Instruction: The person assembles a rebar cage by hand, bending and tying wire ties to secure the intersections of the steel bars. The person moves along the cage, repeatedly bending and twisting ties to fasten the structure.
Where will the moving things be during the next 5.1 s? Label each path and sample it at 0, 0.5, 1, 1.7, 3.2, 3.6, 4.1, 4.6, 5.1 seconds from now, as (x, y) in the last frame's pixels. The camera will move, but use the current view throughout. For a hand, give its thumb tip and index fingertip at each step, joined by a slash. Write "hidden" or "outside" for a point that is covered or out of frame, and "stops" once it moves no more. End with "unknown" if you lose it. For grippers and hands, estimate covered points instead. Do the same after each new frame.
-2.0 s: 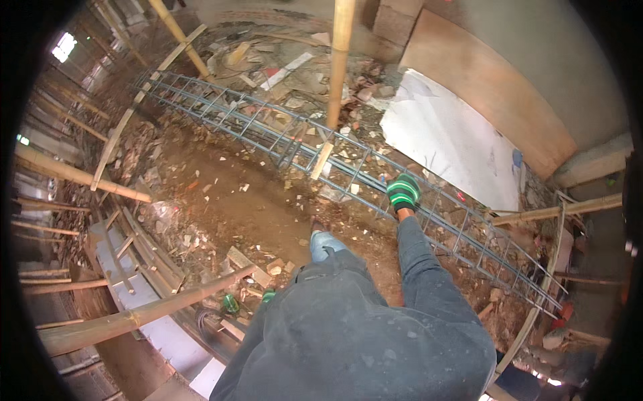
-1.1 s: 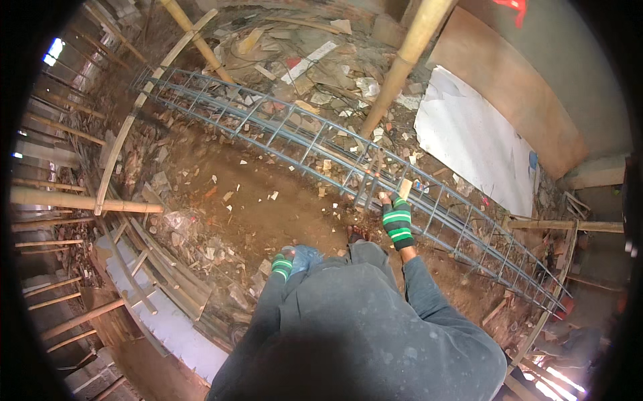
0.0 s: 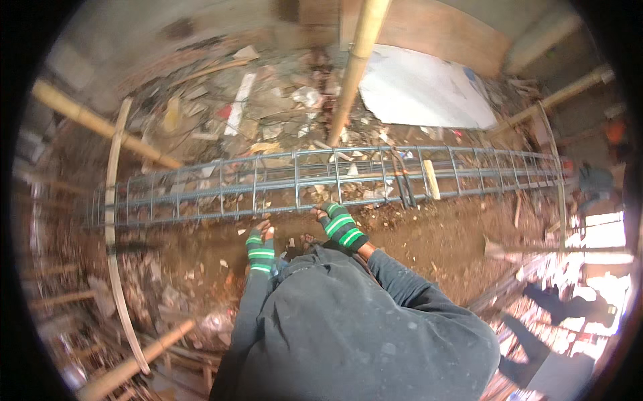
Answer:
short wooden spacer block: (431, 179) (430, 175) (426, 170) (312, 198) (297, 210) (300, 205) (361, 181) (365, 189) (365, 189)
left hand: (267, 226)/(266, 218) (286, 200)/(284, 194) (277, 189)/(277, 191) (293, 199)/(295, 195) (284, 199)/(286, 196) (286, 199)/(288, 196) (289, 201)/(291, 196) (282, 205)/(286, 199) (293, 217)/(281, 210)
right hand: (321, 213)/(317, 209) (437, 178)/(443, 180) (425, 181)/(428, 185) (334, 202)/(333, 198) (314, 222)/(315, 203) (318, 221)/(318, 202) (363, 194)/(373, 188) (303, 242)/(305, 244) (291, 219)/(289, 219)

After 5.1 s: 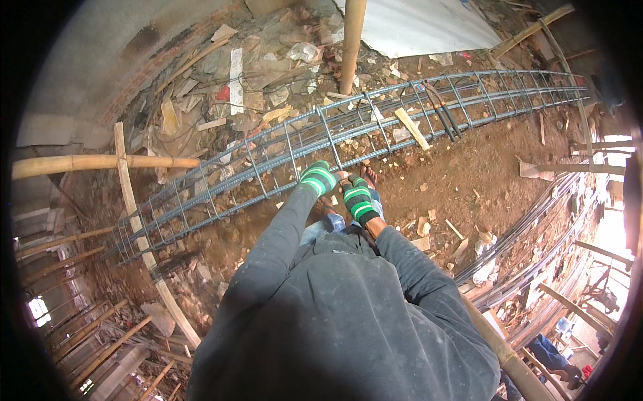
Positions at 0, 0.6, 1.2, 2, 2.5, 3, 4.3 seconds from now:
thin tie wire: (343, 177) (343, 175) (335, 160) (340, 165) (346, 173) (345, 172) (337, 160)
left hand: (343, 175)/(326, 172) (343, 170)/(333, 170) (336, 165)/(333, 165) (341, 173)/(336, 164) (342, 175)/(334, 164) (342, 176)/(333, 168) (339, 171)/(341, 161)
right hand: (342, 179)/(339, 179) (347, 181)/(346, 177) (334, 160)/(338, 155) (345, 168)/(344, 164) (356, 175)/(353, 174) (350, 179)/(347, 172) (342, 155)/(351, 156)

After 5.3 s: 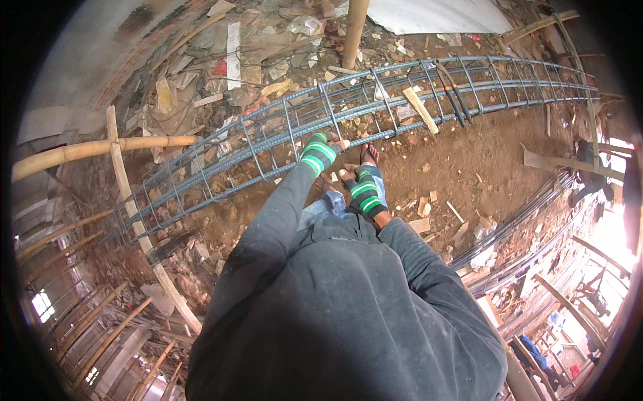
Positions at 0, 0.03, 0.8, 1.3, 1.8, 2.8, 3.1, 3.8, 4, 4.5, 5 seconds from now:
long-handled steel pincers: (452, 92) (452, 92) (452, 92) (452, 92) (447, 85) (367, 169) (367, 173) (373, 176) (379, 171) (383, 167) (384, 170)
left hand: (347, 145)/(338, 144) (347, 145)/(339, 144) (348, 143)/(342, 145) (346, 143)/(340, 147) (344, 142)/(339, 146) (348, 162)/(352, 171) (353, 164)/(355, 173) (370, 153)/(378, 161) (367, 148)/(375, 161) (367, 146)/(375, 159) (372, 152)/(378, 162)
right hand: (345, 172)/(350, 169) (347, 174)/(351, 172) (350, 160)/(353, 160) (385, 138)/(390, 133) (449, 102)/(459, 88) (371, 188)/(374, 182) (372, 188)/(376, 183) (375, 200)/(378, 197) (388, 200)/(396, 178) (400, 177)/(402, 168) (394, 188)/(400, 176)

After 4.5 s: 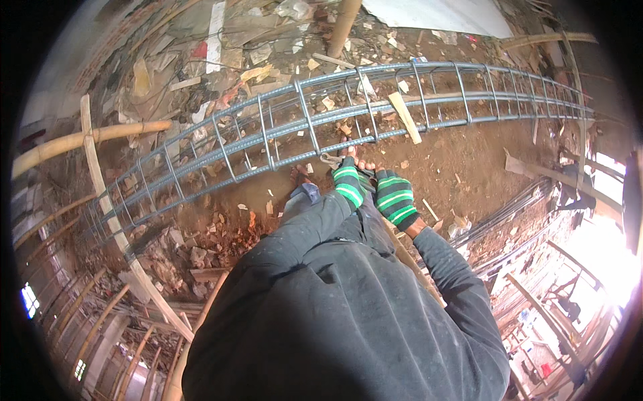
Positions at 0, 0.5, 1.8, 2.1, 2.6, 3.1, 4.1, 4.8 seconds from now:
long-handled steel pincers: (360, 172) (361, 175) (363, 178) (362, 183) (350, 193) (339, 172) (340, 189) (342, 188)
left hand: (345, 148)/(352, 162) (349, 153)/(355, 165) (351, 152)/(356, 158) (356, 159)/(360, 173) (344, 169)/(352, 179) (353, 158)/(352, 173) (327, 169)/(336, 166) (332, 172)/(334, 174)
right hand: (376, 184)/(379, 175) (370, 195)/(377, 182) (377, 190)/(379, 183) (369, 201)/(374, 192) (349, 223)/(348, 221) (353, 209)/(361, 198) (339, 206)/(335, 213) (341, 208)/(345, 220)

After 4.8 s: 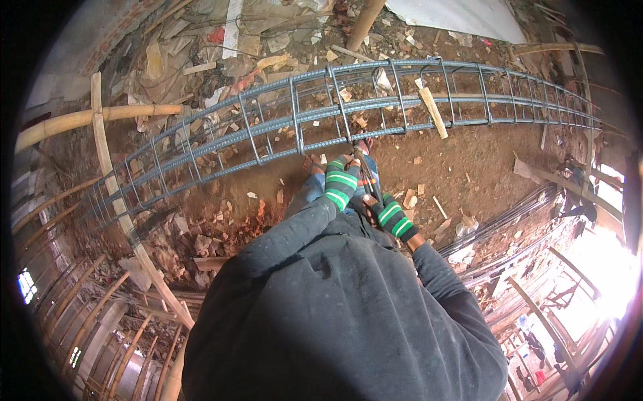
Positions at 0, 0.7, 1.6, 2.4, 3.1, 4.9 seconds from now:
short wooden spacer block: (433, 112) (433, 112) (433, 112) (433, 112) (424, 108) (464, 108)
long-handled steel pincers: (367, 177) (388, 169) (385, 96) (484, 102) (489, 105) (489, 105)
thin tie wire: (352, 147) (333, 143) hidden hidden hidden (360, 161)
left hand: (358, 161)/(359, 163) (334, 145)/(335, 145) (300, 111)/(288, 115) (287, 113)/(277, 106) (370, 105)/(362, 102) (341, 151)/(342, 143)
right hand: (366, 197)/(367, 209) (391, 186)/(396, 177) (382, 120)/(400, 102) (467, 110)/(481, 109) (424, 123)/(433, 118) (378, 167)/(373, 162)

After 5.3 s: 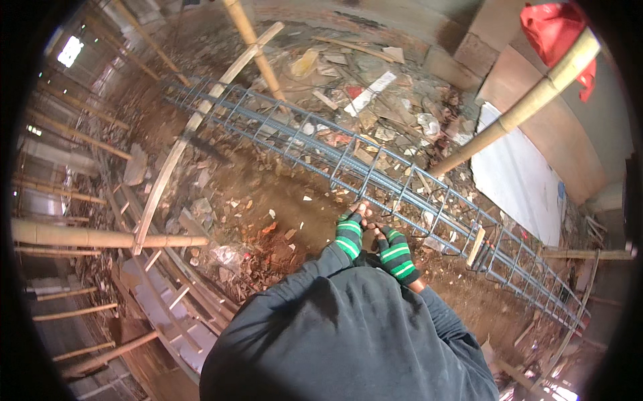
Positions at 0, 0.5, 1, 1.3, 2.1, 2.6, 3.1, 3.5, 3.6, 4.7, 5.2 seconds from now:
thin tie wire: (370, 224) (394, 233) (412, 223) (424, 221) (420, 235) (457, 284) hidden hidden hidden hidden hidden
left hand: (363, 206)/(366, 202) (394, 213)/(396, 212) (416, 204)/(416, 205) (425, 200)/(425, 204) (426, 213)/(424, 216) (461, 278)/(458, 279) (503, 321)/(497, 323) (510, 332)/(507, 334) (517, 332)/(516, 333) (546, 329)/(545, 331) (542, 331)/(540, 333)
right hand: (379, 233)/(377, 226) (398, 249)/(398, 240) (419, 236)/(419, 230) (434, 229)/(434, 224) (441, 258)/(442, 255) (466, 289)/(467, 285) (502, 328)/(503, 325) (518, 331)/(521, 329) (525, 333)/(529, 332) (569, 324)/(569, 325) (563, 320)/(565, 318)

